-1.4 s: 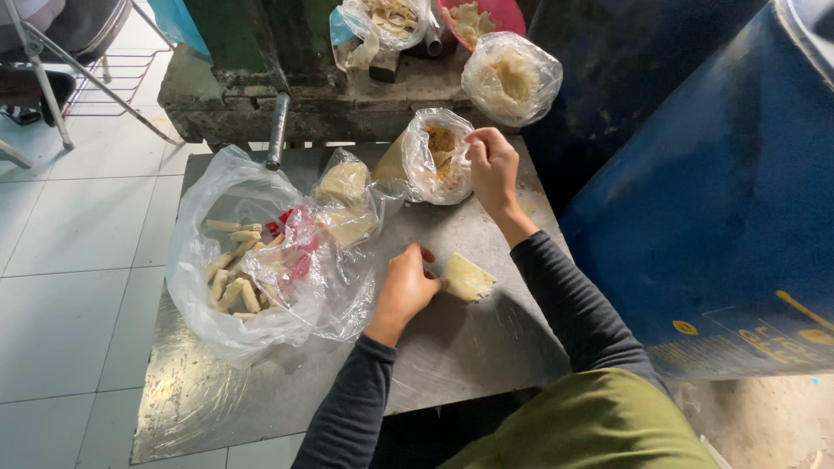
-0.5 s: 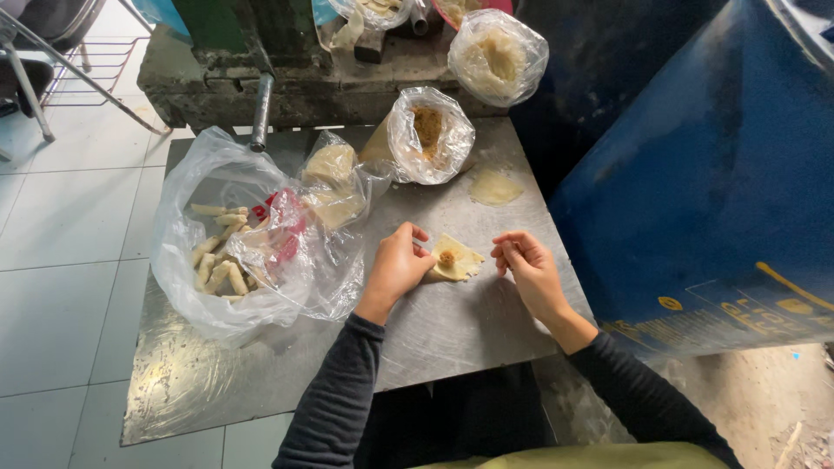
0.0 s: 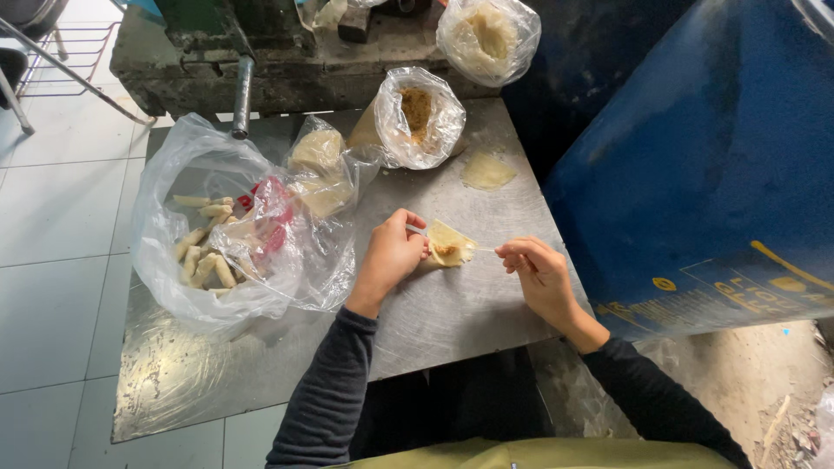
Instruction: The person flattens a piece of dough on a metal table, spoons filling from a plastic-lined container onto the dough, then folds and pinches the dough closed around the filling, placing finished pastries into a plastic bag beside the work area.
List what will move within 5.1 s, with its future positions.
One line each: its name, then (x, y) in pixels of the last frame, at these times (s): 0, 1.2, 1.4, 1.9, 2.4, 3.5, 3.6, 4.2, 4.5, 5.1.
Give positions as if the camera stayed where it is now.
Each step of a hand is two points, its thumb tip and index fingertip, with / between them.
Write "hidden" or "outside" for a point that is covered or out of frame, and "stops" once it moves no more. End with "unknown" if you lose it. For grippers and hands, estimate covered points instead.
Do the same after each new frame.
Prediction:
thin dough wrapper: (447, 246) (439, 236) (438, 237) (431, 226) (424, 206) (429, 197) (429, 191) (434, 198) (436, 193) hidden
left hand: (423, 236)/(421, 226) (438, 246)/(431, 242) (435, 257)/(433, 246) (421, 222)/(425, 216) (422, 205)/(416, 205) (427, 192)/(422, 190) (425, 183)/(421, 184) (425, 171)/(416, 171) (451, 186)/(432, 184) (238, 156)/(206, 143)
right hand: (512, 252)/(502, 250) (448, 250)/(447, 243) (449, 253)/(441, 245) (440, 224)/(441, 218) (428, 207)/(431, 205) (431, 191)/(434, 185) (433, 185)/(434, 180) (433, 162)/(445, 162) (480, 150)/(481, 154) (471, 172)/(472, 162)

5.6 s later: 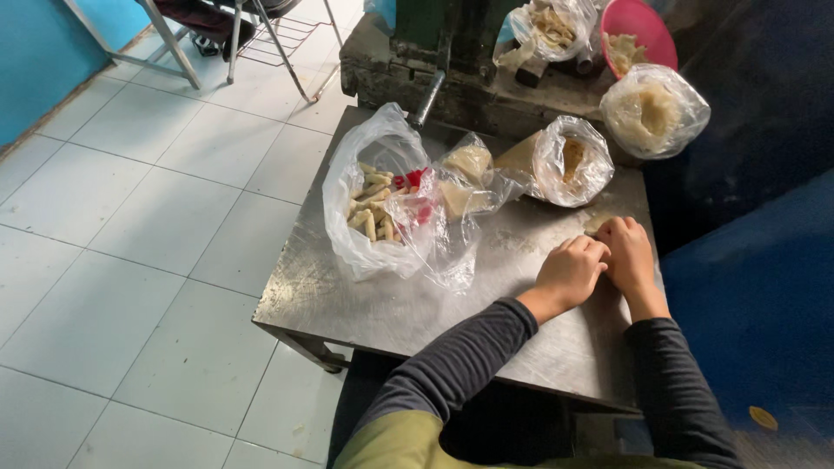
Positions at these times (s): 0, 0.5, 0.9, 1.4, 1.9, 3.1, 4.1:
small plastic spoon: hidden hidden hidden hidden (559, 168) (585, 277) (609, 198)
thin dough wrapper: (599, 232) (557, 266) (563, 276) (562, 276) (563, 277) stops
left hand: (606, 265)/(607, 253) (544, 256)/(543, 256) (532, 273)/(524, 260) (528, 274)/(522, 259) (528, 277)/(522, 258) (526, 281)/(523, 262) (535, 274)/(536, 261)
right hand: (598, 231)/(601, 227) (560, 266)/(562, 260) (596, 203)/(598, 196) (541, 191)/(545, 181) (555, 149)/(555, 143) (620, 260)/(605, 269) (645, 219)/(633, 207)

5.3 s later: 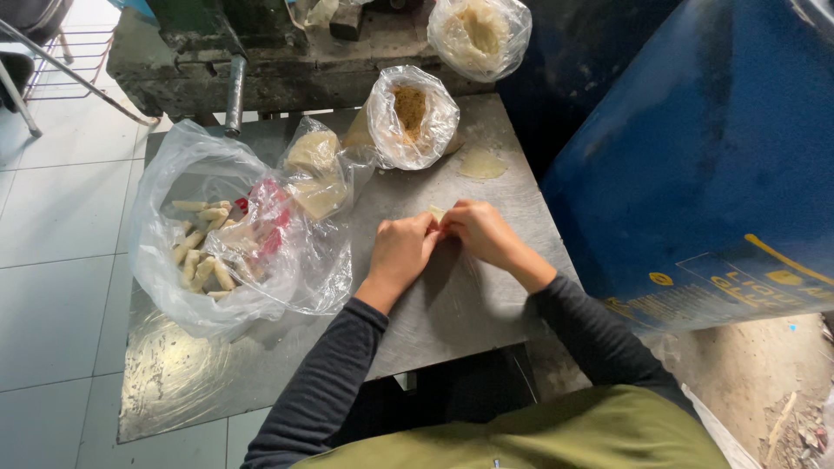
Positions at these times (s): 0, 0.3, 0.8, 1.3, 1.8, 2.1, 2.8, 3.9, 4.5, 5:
thin dough wrapper: (437, 219) (431, 225) (429, 216) (429, 208) (428, 200) (418, 190) (210, 195) hidden hidden hidden
thin dough wrapper: (481, 163) (481, 163) (481, 163) (481, 163) (481, 163) (477, 157) (471, 146) (452, 223) stops
left hand: (438, 232)/(433, 228) (424, 224)/(428, 220) (427, 215)/(419, 215) (424, 208)/(418, 208) (415, 192)/(400, 188) (413, 164)/(400, 160) (213, 186)/(183, 197) (430, 226)/(405, 215) (442, 229)/(427, 224) (435, 226)/(426, 216)
right hand: (444, 229)/(442, 227) (441, 221)/(442, 220) (435, 215)/(441, 207) (433, 204)/(438, 199) (429, 189)/(436, 187) (439, 141)/(437, 143) (477, 133)/(481, 133) (433, 141)/(433, 124) (424, 154)/(413, 141) (426, 100)/(426, 98)

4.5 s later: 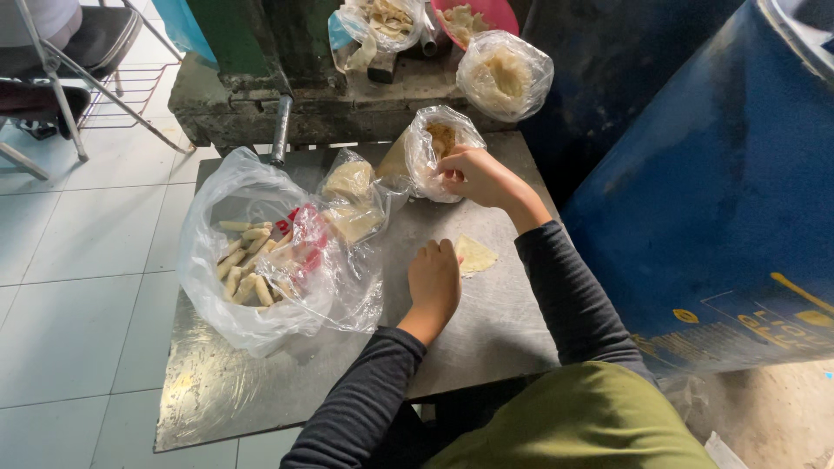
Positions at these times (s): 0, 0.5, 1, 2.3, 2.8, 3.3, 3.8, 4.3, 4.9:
small plastic spoon: hidden (442, 147) (446, 151) (482, 268) (469, 163) hidden hidden hidden hidden
thin dough wrapper: (474, 255) (471, 258) (468, 258) (461, 262) (466, 259) (465, 262) (462, 260) (459, 252) (458, 249)
left hand: (461, 259)/(447, 253) (455, 256)/(446, 245) (452, 260)/(442, 245) (441, 261)/(431, 246) (446, 261)/(445, 245) (462, 275)/(456, 272) (450, 273)/(452, 280) (453, 268)/(454, 272) (451, 245)/(449, 240)
right hand: (447, 187)/(436, 175) (451, 137)/(451, 136) (455, 127)/(451, 137) (509, 275)/(495, 271) (492, 169)/(480, 152) (487, 263)/(493, 257) (483, 257)/(488, 252) (477, 269)/(466, 252) (463, 246)/(469, 242)

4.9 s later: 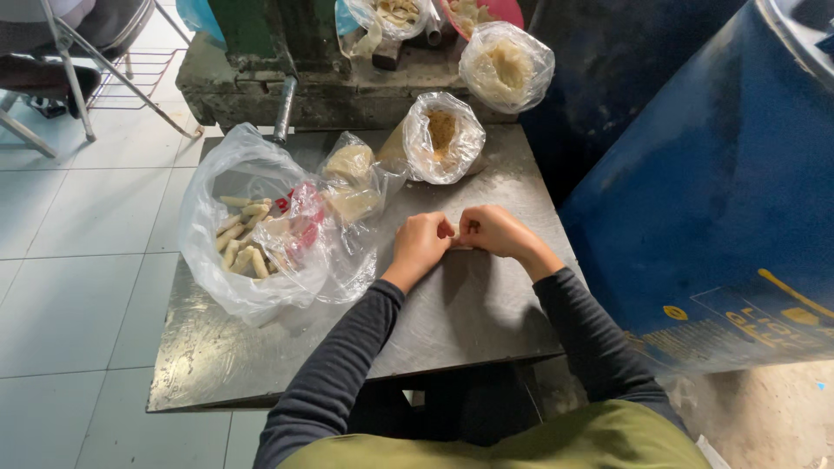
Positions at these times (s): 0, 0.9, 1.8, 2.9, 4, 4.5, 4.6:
thin dough wrapper: (457, 242) (454, 241) (453, 251) (255, 191) hidden hidden hidden
clear plastic bag: (331, 234) (331, 234) (331, 234) (331, 234) (376, 208) (386, 200) (384, 202)
stack of dough wrappers: (353, 203) (353, 203) (353, 203) (353, 203) (382, 204) (373, 197) (370, 196)
left hand: (451, 238)/(449, 233) (453, 250)/(448, 246) (445, 246)/(435, 243) (277, 195)/(249, 184) (359, 246)/(358, 200) (348, 238)/(363, 234) (355, 239)/(395, 251)
right hand: (463, 240)/(469, 236) (463, 248)/(465, 243) (460, 243)/(465, 239) (474, 195)/(475, 190) (370, 207)/(361, 189) (372, 198)/(356, 173) (375, 198)/(360, 177)

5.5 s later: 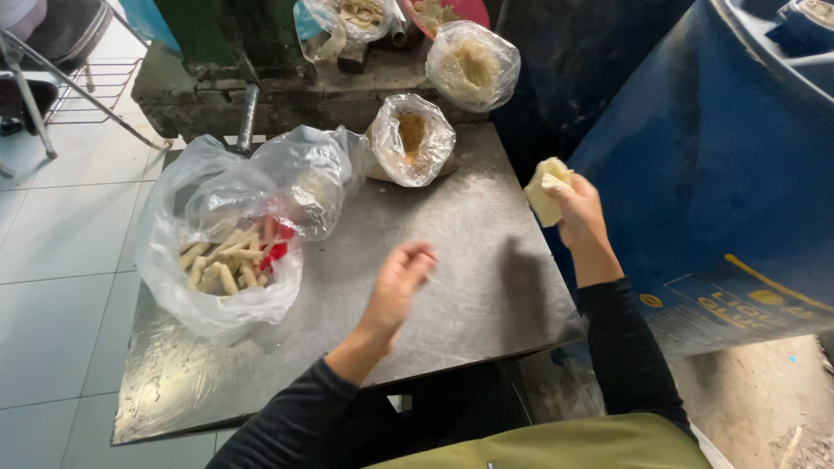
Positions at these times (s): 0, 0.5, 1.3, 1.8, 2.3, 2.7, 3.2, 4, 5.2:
stack of dough wrappers: (549, 190) (424, 231) (434, 241) (429, 254) stops
thin dough wrapper: hidden hidden hidden hidden hidden hidden hidden (435, 233) (476, 204)
left hand: (423, 260)/(431, 248) (385, 213)/(437, 220) (431, 251)/(444, 240) (429, 249)/(440, 248) (420, 249)/(433, 249) (423, 251)/(435, 251) (424, 250)/(436, 250) (435, 255)/(441, 248) (427, 252)/(434, 251)
right hand: (547, 184)/(546, 174) (435, 257)/(424, 228) (443, 248)/(445, 243) (441, 254)/(445, 248) (483, 200)/(474, 193) (486, 214)/(473, 203) (483, 212)/(470, 202) (448, 241)/(443, 241) (481, 213)/(475, 208)

